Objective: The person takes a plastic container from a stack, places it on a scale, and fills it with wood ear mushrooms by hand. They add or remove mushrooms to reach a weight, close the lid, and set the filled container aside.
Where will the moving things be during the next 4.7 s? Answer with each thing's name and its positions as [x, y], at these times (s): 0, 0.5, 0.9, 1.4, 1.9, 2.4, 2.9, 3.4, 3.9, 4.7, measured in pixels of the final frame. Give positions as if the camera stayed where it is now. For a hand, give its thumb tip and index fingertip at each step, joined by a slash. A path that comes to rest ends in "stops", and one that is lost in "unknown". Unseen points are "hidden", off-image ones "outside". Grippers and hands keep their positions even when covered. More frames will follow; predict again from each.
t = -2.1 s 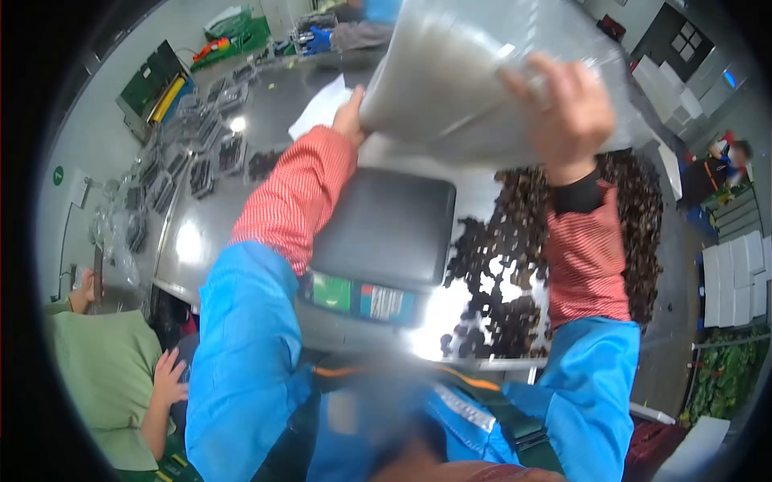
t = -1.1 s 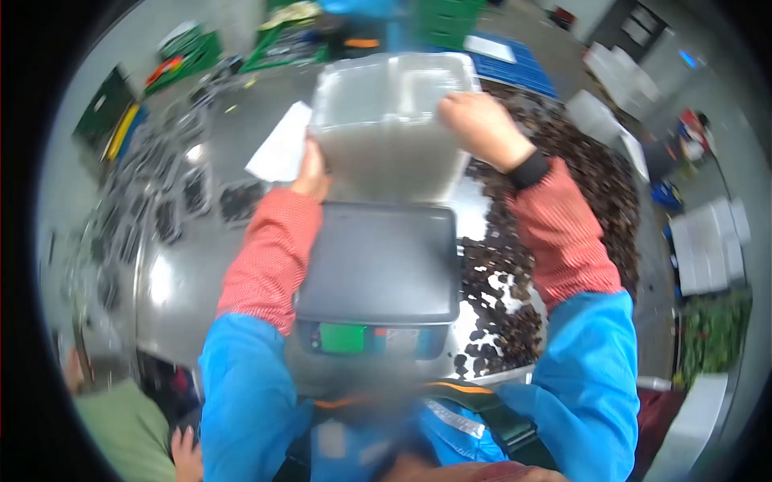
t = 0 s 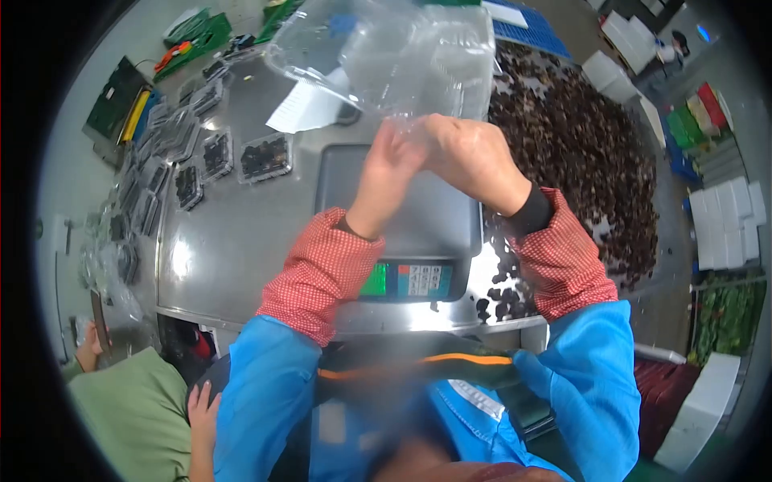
clear plastic clamshell container: [368, 60] [417, 175] [426, 168] [383, 202] [384, 188] stops
clear plastic clamshell container: [372, 63] [412, 175] [424, 170] [586, 128] [565, 115] stops
handful of dark wood ear mushrooms: hidden hidden hidden hidden hidden hidden [542, 211] [530, 209] [532, 189] [418, 198]
left hand: [420, 143]/[408, 111] [441, 211]/[434, 184] [463, 213]/[441, 185] [396, 212]/[371, 206] [407, 223]/[378, 219] [518, 241]/[520, 227] [518, 224]/[516, 193] [518, 227]/[524, 195] [523, 207]/[527, 168] [398, 188]/[387, 164]
right hand: [420, 149]/[434, 136] [468, 225]/[461, 225] [482, 231]/[487, 220] [582, 146]/[590, 141] [520, 185]/[526, 165] [569, 181]/[582, 163] [554, 231]/[563, 200] [535, 224]/[537, 196] [534, 199]/[532, 170] [468, 175]/[460, 158]

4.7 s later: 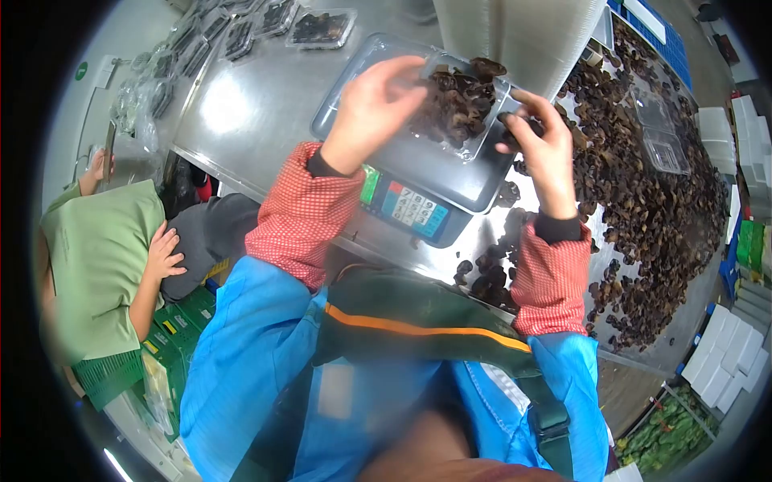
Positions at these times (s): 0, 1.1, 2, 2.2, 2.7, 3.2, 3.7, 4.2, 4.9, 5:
clear plastic clamshell container: [428, 96] [428, 96] [428, 96] [428, 96] [428, 96] [421, 107] [436, 112] [396, 89] [372, 7] outside
handful of dark wood ear mushrooms: [456, 102] [456, 102] [456, 102] [456, 102] [456, 102] [456, 102] [428, 111] [386, 86] [366, 2] outside
left hand: [417, 94]/[418, 64] [318, 91]/[325, 97] [311, 111]/[323, 109] [307, 109]/[315, 106] [302, 95]/[310, 97] [305, 69]/[332, 69] [395, 162]/[376, 125] [317, 79]/[327, 70] [342, 13]/[359, 13] [350, 40]/[368, 37]
right hand: [511, 119]/[512, 96] [505, 68]/[509, 67] [554, 125]/[558, 116] [494, 113]/[503, 85] [533, 171]/[548, 161] [539, 151]/[548, 147] [495, 121]/[491, 123] [453, 71]/[448, 74] outside outside

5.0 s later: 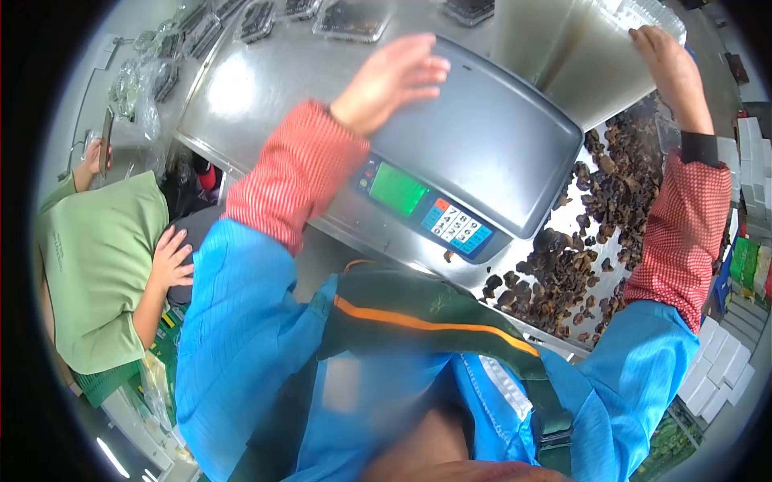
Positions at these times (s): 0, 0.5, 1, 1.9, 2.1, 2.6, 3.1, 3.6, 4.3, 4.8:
clear plastic clamshell container: hidden outside [481, 95] [482, 119] stops
clear plastic clamshell container: hidden outside [497, 106] [626, 157] [627, 165] stops
handful of dark wood ear mushrooms: hidden hidden hidden hidden hidden hidden [617, 243] [612, 251] [532, 134] [521, 139]
left hand: [420, 45]/[434, 42] [468, 172]/[481, 158] [507, 173]/[493, 122] [480, 175]/[467, 185] [544, 248]/[539, 249] [602, 259]/[605, 252] [597, 243]/[630, 217] [606, 260]/[629, 242] [508, 149]/[540, 113] [461, 124]/[465, 98]
right hand: [634, 35]/[639, 30] [647, 40]/[652, 35] [510, 193]/[534, 181] [612, 194]/[625, 193] [655, 217]/[671, 216] [615, 247]/[635, 235] [607, 268]/[642, 250] [609, 259]/[624, 241] [530, 158]/[552, 112] [601, 174]/[591, 161]

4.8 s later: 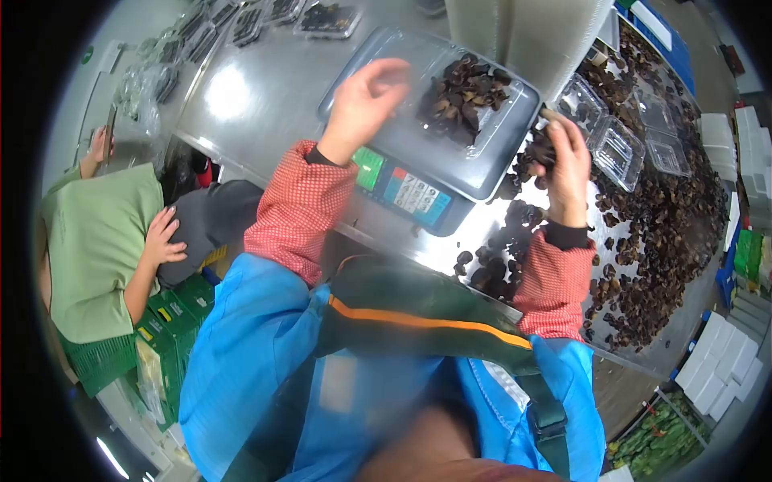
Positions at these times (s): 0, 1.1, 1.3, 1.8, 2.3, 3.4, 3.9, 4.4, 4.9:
clear plastic clamshell container: [437, 87] [437, 87] [437, 87] [429, 86] [485, 96] [475, 100] [474, 98] [444, 82] outside
handful of dark wood ear mushrooms: [467, 96] [467, 96] [467, 96] [467, 96] [485, 96] [483, 101] [477, 96] [441, 77] outside
left hand: [400, 88]/[403, 66] [363, 107]/[371, 103] [357, 96]/[363, 97] [342, 70]/[343, 91] [464, 135]/[467, 107] [397, 69]/[419, 62] [456, 142]/[452, 100] [371, 80]/[358, 60] outside/[351, 6]
right hand: [553, 124]/[544, 116] [575, 127]/[554, 122] [577, 120]/[558, 117] [471, 138]/[502, 96] [547, 71]/[542, 77] [525, 128]/[532, 126] [536, 95]/[533, 100] [495, 79]/[496, 81] [578, 129]/[597, 117]

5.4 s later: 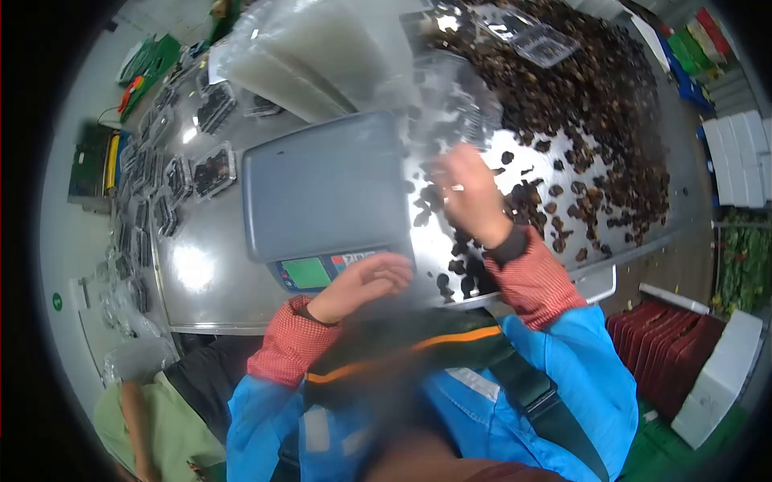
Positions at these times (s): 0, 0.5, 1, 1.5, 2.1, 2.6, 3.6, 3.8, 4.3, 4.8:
clear plastic clamshell container: [449, 111] [321, 188] stops
handful of dark wood ear mushrooms: hidden hidden hidden hidden [522, 204] [508, 191] [349, 175] stops
left hand: [391, 280]/[405, 260] [453, 277]/[458, 259] [476, 249]/[453, 210] [494, 239]/[489, 197] [505, 230]/[519, 183] [508, 212]/[510, 172] [365, 209]/[358, 173] [354, 208]/[339, 173] [291, 229]/[276, 215] [243, 256]/[243, 247]
right hand: [440, 169]/[439, 161] [441, 205]/[454, 161] [654, 186]/[665, 199] [546, 204]/[556, 181] [544, 234]/[555, 188] [511, 204]/[514, 175] [491, 194]/[490, 165] [484, 183]/[481, 165] [370, 185]/[356, 149] [439, 203]/[434, 176]

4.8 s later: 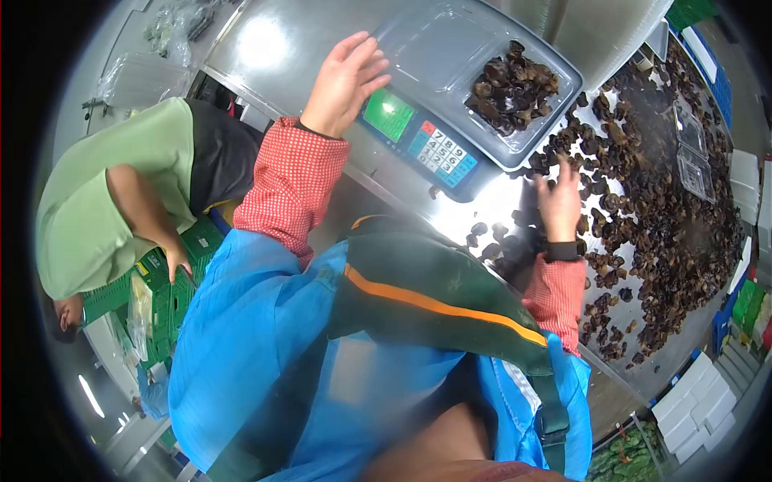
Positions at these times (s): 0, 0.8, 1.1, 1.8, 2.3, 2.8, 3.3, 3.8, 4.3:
clear plastic clamshell container: [476, 72] [475, 70] [478, 69] [483, 69] [511, 79] [497, 45] outside outside hidden
handful of dark wood ear mushrooms: [513, 89] [513, 89] [513, 89] [513, 89] [514, 77] [498, 42] outside outside hidden
left hand: [370, 42]/[369, 38] [387, 41]/[397, 53] [387, 34]/[409, 45] [385, 31]/[414, 40] [492, 127]/[501, 101] [437, 60]/[426, 32] outside outside [340, 10]/[347, 14]
right hand: [541, 176]/[559, 156] [550, 95]/[558, 105] [606, 139]/[602, 141] [558, 151]/[566, 147] [573, 78]/[568, 88] [557, 74]/[556, 74] outside outside [506, 67]/[507, 61]

